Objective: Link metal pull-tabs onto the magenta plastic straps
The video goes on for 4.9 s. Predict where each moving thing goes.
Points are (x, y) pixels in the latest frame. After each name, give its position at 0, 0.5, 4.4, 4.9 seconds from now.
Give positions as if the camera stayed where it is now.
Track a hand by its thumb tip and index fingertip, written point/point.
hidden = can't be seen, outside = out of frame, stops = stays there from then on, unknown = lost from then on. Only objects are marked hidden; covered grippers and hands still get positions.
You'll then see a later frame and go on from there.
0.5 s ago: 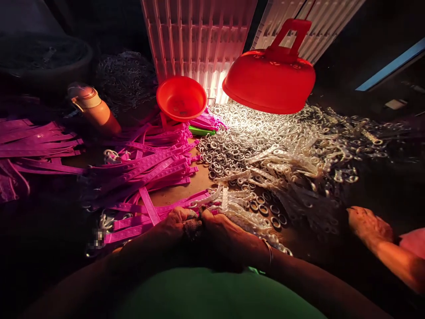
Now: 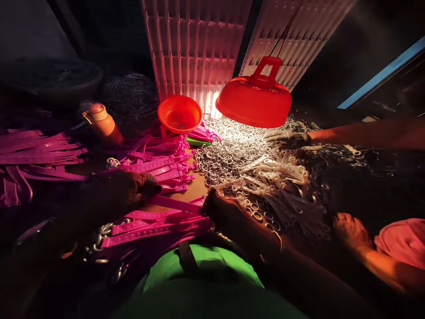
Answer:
magenta plastic strap: (177, 205) (171, 211) hidden hidden

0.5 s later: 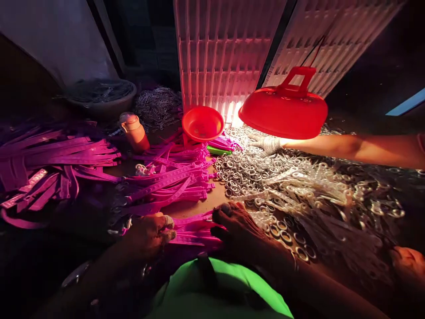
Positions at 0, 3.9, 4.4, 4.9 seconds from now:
right hand: (214, 231)/(215, 226) (217, 186)/(218, 188) (220, 195)/(219, 196) (233, 161)/(233, 165)

